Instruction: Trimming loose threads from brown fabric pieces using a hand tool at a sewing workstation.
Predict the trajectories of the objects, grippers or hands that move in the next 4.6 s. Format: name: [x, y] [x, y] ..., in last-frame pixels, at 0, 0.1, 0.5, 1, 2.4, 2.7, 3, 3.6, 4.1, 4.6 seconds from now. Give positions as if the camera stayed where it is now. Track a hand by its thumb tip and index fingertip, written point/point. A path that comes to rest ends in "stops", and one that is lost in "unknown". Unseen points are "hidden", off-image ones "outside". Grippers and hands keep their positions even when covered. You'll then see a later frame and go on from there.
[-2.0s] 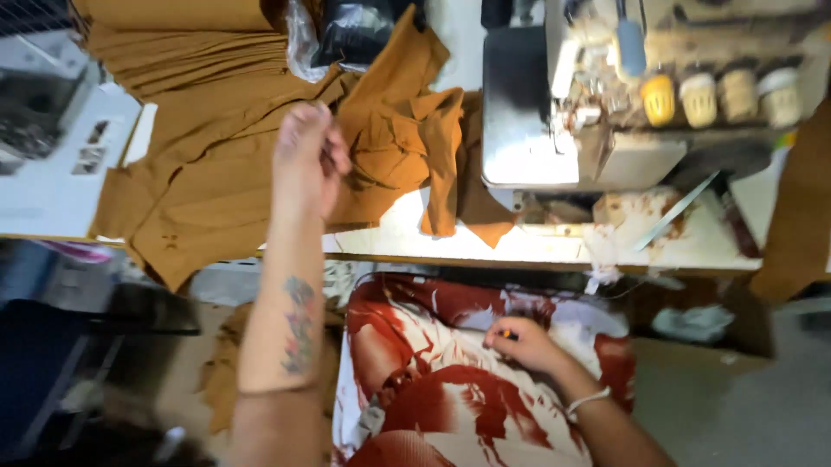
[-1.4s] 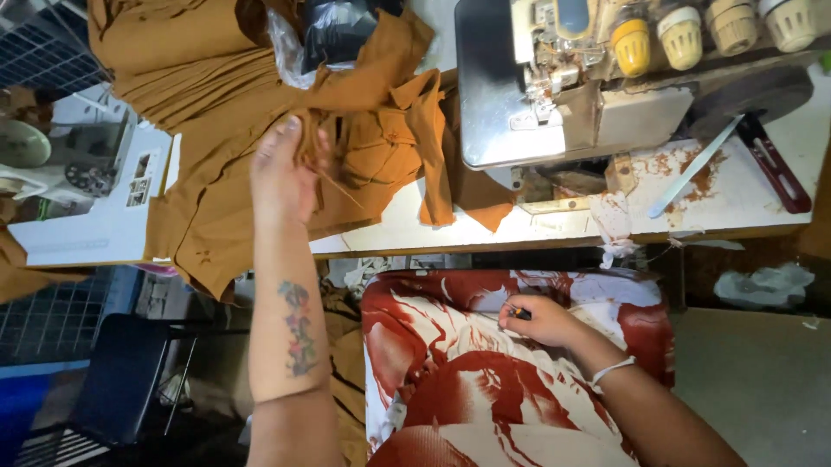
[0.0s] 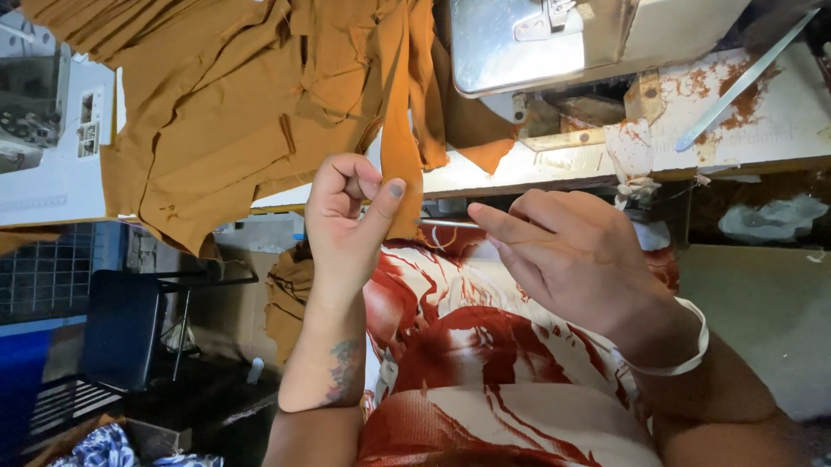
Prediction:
screwdriver with black and orange handle: [457, 226] [458, 229] [450, 232] [442, 255] hidden hidden hidden hidden hidden hidden
long brown fabric strip: [400, 136] [398, 138] [403, 143] [395, 174] [429, 273] [417, 268] [416, 262] [421, 257] [403, 273] [407, 289]
left hand: [394, 181]/[375, 182] [390, 180]/[372, 181] [395, 196]/[400, 203] [394, 263]/[381, 247] [324, 294]/[353, 292] [329, 284]/[356, 269] [347, 274]/[355, 284] outside [381, 277]/[374, 241] [403, 272]/[381, 294]
right hand: [496, 227]/[468, 207] [500, 230]/[470, 212] [486, 229]/[456, 214] [479, 261]/[449, 233] [415, 302]/[426, 273] [382, 308]/[398, 298] [375, 302]/[394, 291] [472, 244]/[475, 234] [418, 287]/[422, 277] [437, 285]/[434, 276]

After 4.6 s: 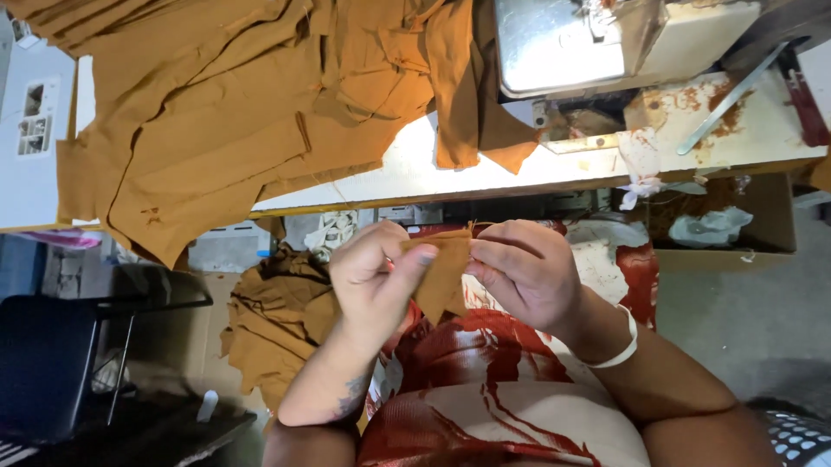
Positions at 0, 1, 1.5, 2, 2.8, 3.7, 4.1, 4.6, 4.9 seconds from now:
screwdriver with black and orange handle: hidden [422, 74] [318, 74] [335, 64] [370, 98] [366, 119] [286, 103] [399, 217] [575, 288]
long brown fabric strip: [441, 266] [355, 189] [224, 186] [238, 183] [261, 219] [243, 200] [222, 167] [209, 170] [209, 170]
left hand: [439, 247]/[410, 274] [344, 296]/[342, 281] [129, 271]/[131, 257] [172, 281]/[146, 252] [173, 268]/[140, 255] [135, 249]/[119, 257] [145, 183]/[136, 170] [165, 160]/[141, 145] [371, 78]/[356, 71]
right hand: [469, 263]/[465, 254] [344, 107]/[378, 126] [276, 99]/[299, 99] [295, 104]/[291, 79] [336, 131]/[362, 128] [345, 155]/[339, 123] [302, 118]/[285, 118] [376, 216]/[379, 193] [552, 285]/[553, 292]

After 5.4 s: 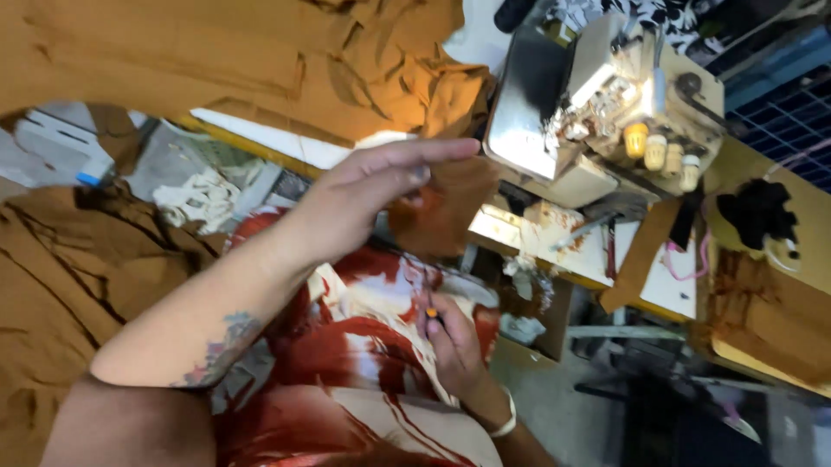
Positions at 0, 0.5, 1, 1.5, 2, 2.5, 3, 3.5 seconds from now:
screwdriver with black and orange handle: [430, 310] [469, 302] [428, 327] [410, 327] hidden hidden hidden hidden
brown fabric strip: [444, 205] [453, 258] [420, 296] [399, 294] [387, 302] [369, 323] [361, 324] [334, 275]
left hand: [418, 163]/[466, 149] [435, 338]/[457, 260] [404, 306]/[401, 296] [400, 298]/[359, 306] [380, 306]/[366, 293] [325, 310]/[337, 304] [315, 294]/[346, 291] outside
right hand: [434, 320]/[418, 303] [466, 319]/[463, 294] [429, 342]/[427, 319] [406, 343]/[408, 322] [403, 338]/[406, 312] [382, 339]/[385, 317] [371, 349]/[388, 334] [385, 281]/[392, 255]

